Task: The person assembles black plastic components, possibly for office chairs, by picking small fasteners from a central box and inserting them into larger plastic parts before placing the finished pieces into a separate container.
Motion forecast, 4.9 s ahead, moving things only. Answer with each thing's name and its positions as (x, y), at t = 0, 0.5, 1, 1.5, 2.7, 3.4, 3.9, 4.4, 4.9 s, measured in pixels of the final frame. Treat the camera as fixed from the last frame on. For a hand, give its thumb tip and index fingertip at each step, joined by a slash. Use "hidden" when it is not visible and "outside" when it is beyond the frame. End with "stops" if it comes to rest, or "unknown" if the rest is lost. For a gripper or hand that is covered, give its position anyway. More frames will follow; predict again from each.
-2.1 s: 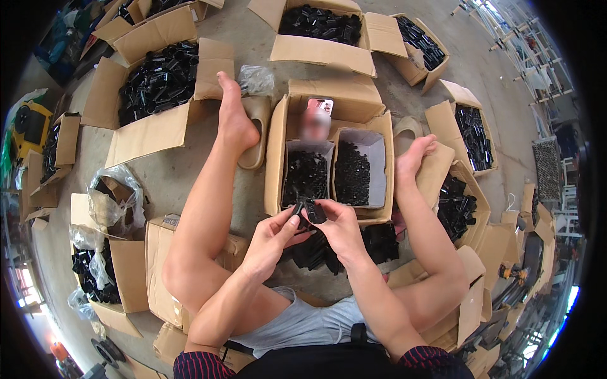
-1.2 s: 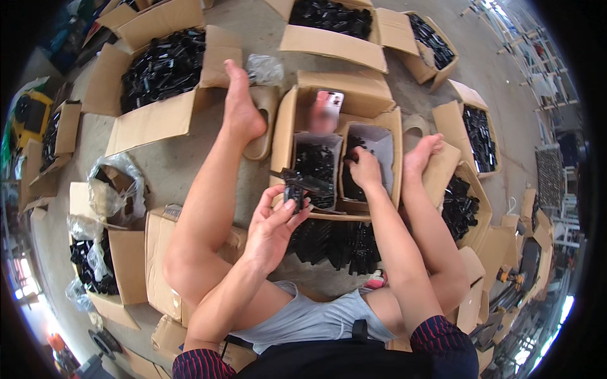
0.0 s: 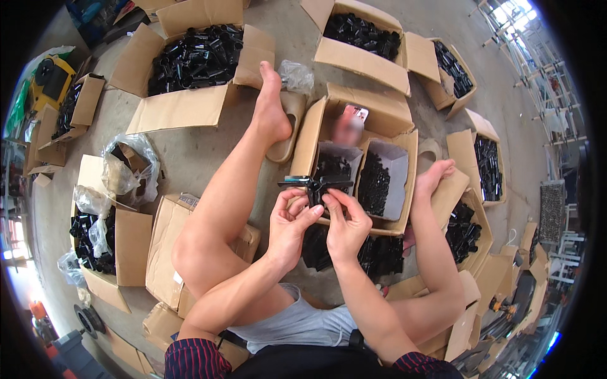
black plastic hinged tube connector: (314, 187) (316, 189) (319, 191) (319, 191) (317, 190) (319, 192) (319, 192) (347, 223) (306, 199)
left hand: (317, 210)/(303, 192) (319, 211)/(306, 194) (319, 212)/(306, 196) (320, 212)/(307, 196) (316, 211)/(304, 195) (319, 213)/(307, 197) (319, 214)/(307, 197) (326, 209)/(337, 204) (315, 206)/(306, 185)
right hand: (326, 197)/(329, 191) (328, 198)/(331, 193) (329, 195)/(330, 195) (328, 195)/(330, 195) (327, 199)/(328, 195) (330, 201)/(330, 200) (326, 202)/(331, 197) (345, 241)/(366, 222) (367, 259)/(372, 256)

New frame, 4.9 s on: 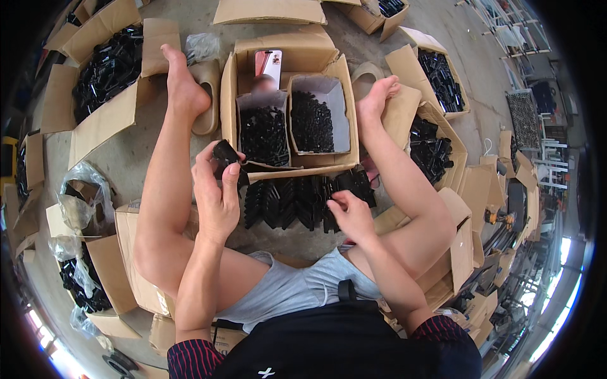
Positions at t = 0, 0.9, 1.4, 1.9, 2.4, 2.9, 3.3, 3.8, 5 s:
black plastic hinged tube connector: (228, 159) (231, 165) (242, 165) (263, 171) (266, 173) (267, 173) (181, 174) (188, 171) (203, 169)
black plastic hinge arm: hidden hidden (349, 197) (298, 196) (296, 196) (295, 195) (208, 177) hidden hidden
left hand: (238, 163)/(224, 145) (251, 168)/(232, 147) (249, 168)/(241, 147) (260, 185)/(261, 151) (268, 186)/(263, 155) (267, 189)/(262, 156) (195, 188)/(172, 154) (206, 180)/(183, 152) (220, 178)/(201, 154)
right hand: (330, 202)/(335, 197) (330, 213)/(341, 204) (349, 212)/(348, 197) (308, 182)/(293, 173) (306, 180)/(293, 173) (302, 178)/(287, 172) (311, 132)/(307, 131) (273, 108)/(270, 106) (269, 117)/(267, 110)

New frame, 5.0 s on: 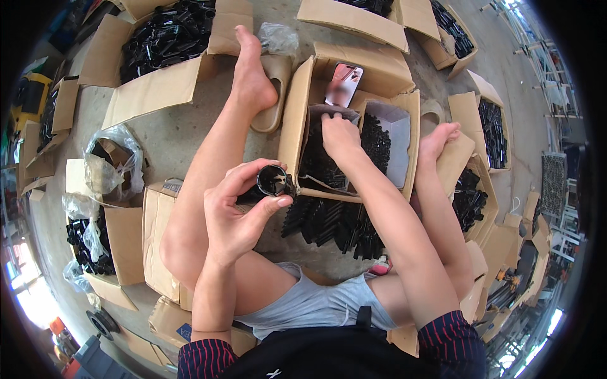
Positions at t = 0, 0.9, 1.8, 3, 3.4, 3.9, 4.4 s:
black plastic hinged tube connector: (271, 182) (291, 178) (303, 178) (319, 181) (317, 181) stops
left hand: (287, 197)/(272, 165) (293, 185)/(293, 158) (310, 186)/(293, 165) (310, 183)/(312, 170) (310, 178)/(309, 166) stops
right hand: (330, 131)/(329, 123) (313, 188)/(316, 178) (301, 195)/(314, 172) (329, 178)/(324, 163) (369, 141)/(369, 136) (364, 149)/(366, 146) (365, 151)/(367, 147)

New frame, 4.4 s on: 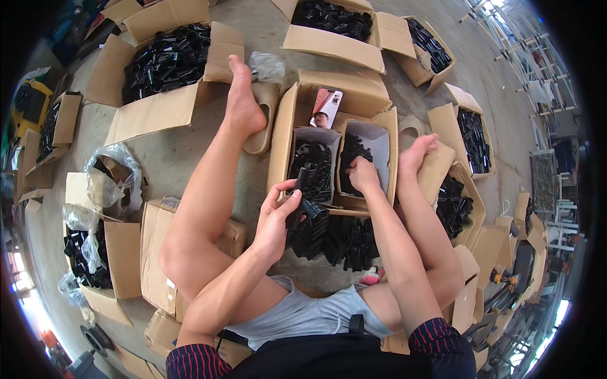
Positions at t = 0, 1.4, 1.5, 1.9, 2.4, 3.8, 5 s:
black plastic hinged tube connector: (303, 192) (302, 180) (301, 180) (300, 177) (299, 176) (298, 176) (334, 202)
left hand: (298, 191)/(298, 183) (299, 192)/(292, 178) (299, 192)/(292, 178) (297, 191)/(289, 178) (296, 192)/(289, 178) (297, 192)/(289, 177) (333, 226)/(336, 204)
right hand: (351, 169)/(353, 165) (311, 190)/(316, 184) (308, 191)/(313, 185) (307, 188)/(313, 186) (307, 189)/(312, 187) (305, 188)/(311, 184) (349, 196)/(351, 193)

